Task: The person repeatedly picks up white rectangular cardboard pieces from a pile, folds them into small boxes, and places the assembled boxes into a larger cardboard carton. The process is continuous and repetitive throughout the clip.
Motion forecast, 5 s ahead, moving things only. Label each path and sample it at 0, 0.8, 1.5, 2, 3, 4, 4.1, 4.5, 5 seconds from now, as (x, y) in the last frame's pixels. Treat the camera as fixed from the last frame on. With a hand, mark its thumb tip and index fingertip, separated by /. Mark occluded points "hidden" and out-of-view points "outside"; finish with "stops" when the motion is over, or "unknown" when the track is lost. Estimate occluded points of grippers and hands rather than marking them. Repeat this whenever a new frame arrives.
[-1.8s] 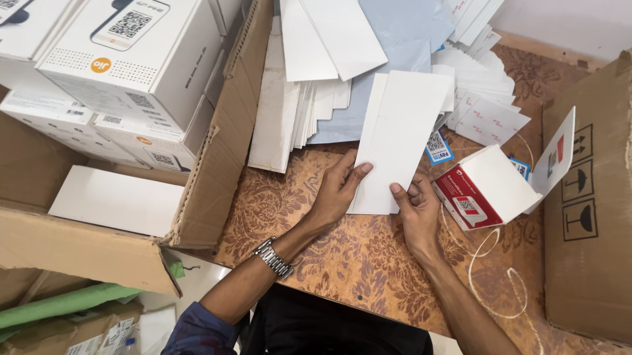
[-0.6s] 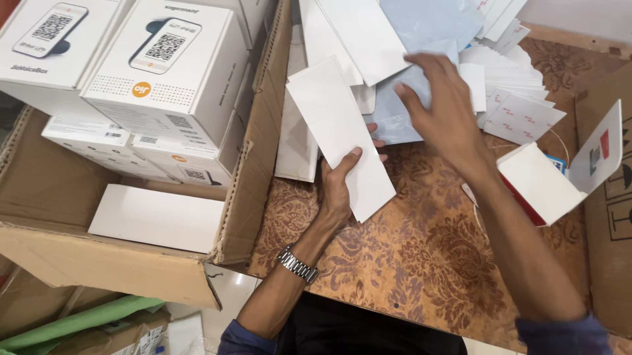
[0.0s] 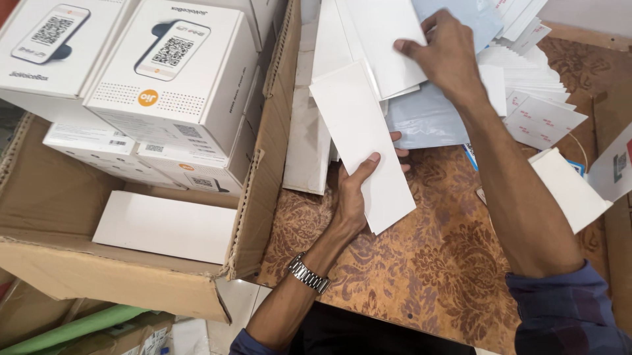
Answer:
stack of white rectangular cards: (363, 146) (413, 167) (476, 191) (448, 168) (443, 170) (419, 163) (414, 160) (416, 160) (451, 154)
left hand: (377, 155)/(390, 136) (425, 192)/(428, 177) (459, 206)/(460, 178) (445, 202)/(440, 193) (441, 206)/(440, 199) (438, 198)/(442, 185) (437, 194)/(452, 180) (433, 192)/(442, 181) (419, 176)/(421, 154)
right hand: (400, 41)/(425, 28) (430, 203)/(444, 177) (469, 210)/(468, 188) (449, 211)/(449, 187) (432, 210)/(432, 198) (417, 223)/(420, 201) (419, 222)/(417, 203) (421, 222)/(415, 204) (435, 215)/(430, 198)

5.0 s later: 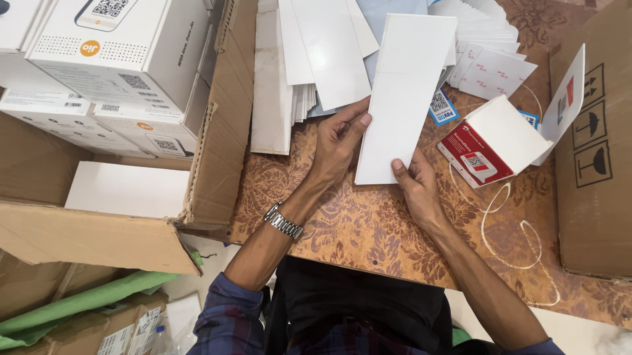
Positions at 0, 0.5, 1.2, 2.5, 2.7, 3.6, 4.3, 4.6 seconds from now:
stack of white rectangular cards: (403, 99) (404, 99) (431, 114) (404, 129) (377, 151) (397, 166) (398, 173) (246, 163)
left hand: (370, 119)/(374, 100) (368, 120)/(373, 104) (385, 142)/(393, 123) (382, 139)/(382, 123) (345, 146)/(307, 102) (340, 155)/(351, 151) (304, 182)/(319, 154) (135, 170)/(131, 136)
right hand: (395, 162)/(392, 148) (394, 164)/(391, 158) (404, 158)/(411, 138) (404, 161)/(413, 133) (425, 175)/(404, 134) (452, 181)/(444, 170) (468, 165)/(473, 146) (362, 148)/(353, 115)

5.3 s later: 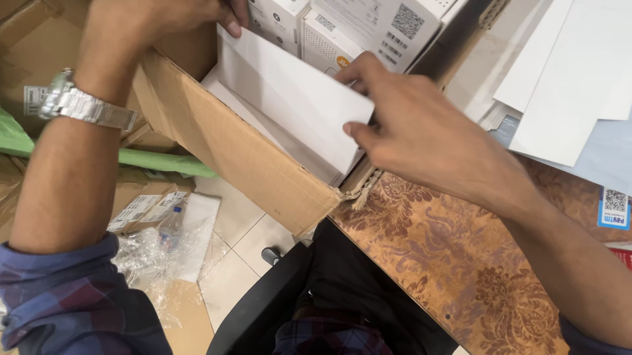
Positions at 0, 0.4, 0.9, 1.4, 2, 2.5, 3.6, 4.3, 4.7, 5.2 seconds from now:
stack of white rectangular cards: (291, 104) (282, 105) (287, 115) (290, 117) stops
stack of white rectangular cards: (575, 74) (575, 74) (575, 74) (575, 74) (575, 74) (527, 127) (500, 144) (551, 185) (571, 194) (601, 204)
loose white rectangular cards: hidden hidden hidden hidden hidden (543, 138) (542, 161) (577, 168) (577, 162) outside
left hand: (224, 9)/(236, 19) (244, 39)/(261, 32) (236, 48)/(263, 53) (227, 52)/(251, 54) (256, 7)/(278, 20) (462, 223)/(506, 209) (485, 240)/(498, 201) (553, 236)/(570, 185) (598, 226)/(624, 180) (616, 216)/(619, 144)
right hand: (343, 124)/(351, 80) (353, 142)/(365, 131) (366, 161)/(383, 150) (367, 146)/(372, 141) (532, 144)/(565, 118) (463, 218)/(546, 187) (511, 252)/(563, 231) (593, 272)/(603, 263) (603, 271)/(611, 262) (608, 270)/(609, 256)

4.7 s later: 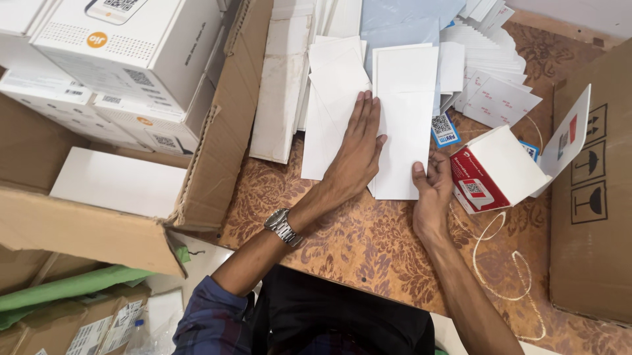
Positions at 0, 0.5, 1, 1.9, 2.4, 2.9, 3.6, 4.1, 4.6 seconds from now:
stack of white rectangular cards: (404, 121) (423, 115) (393, 123) (442, 136) (448, 160) (454, 183) (442, 151) (427, 148) (354, 181)
loose white rectangular cards: (334, 104) (353, 98) (333, 119) stops
left hand: (382, 136)/(373, 99) (367, 125)/(335, 80) (378, 140)/(372, 115) (391, 159)/(400, 135) (405, 178)/(419, 149) (407, 180)/(424, 156) (411, 177)/(417, 155) (401, 172)/(405, 153) (359, 187)/(377, 153)
right hand: (416, 163)/(420, 154) (418, 161)/(417, 151) (403, 166)/(414, 157) (419, 171)/(431, 157) (439, 178)/(449, 161) (431, 186)/(441, 173) (425, 178)/(447, 156) (416, 179)/(431, 157) (380, 220)/(379, 187)

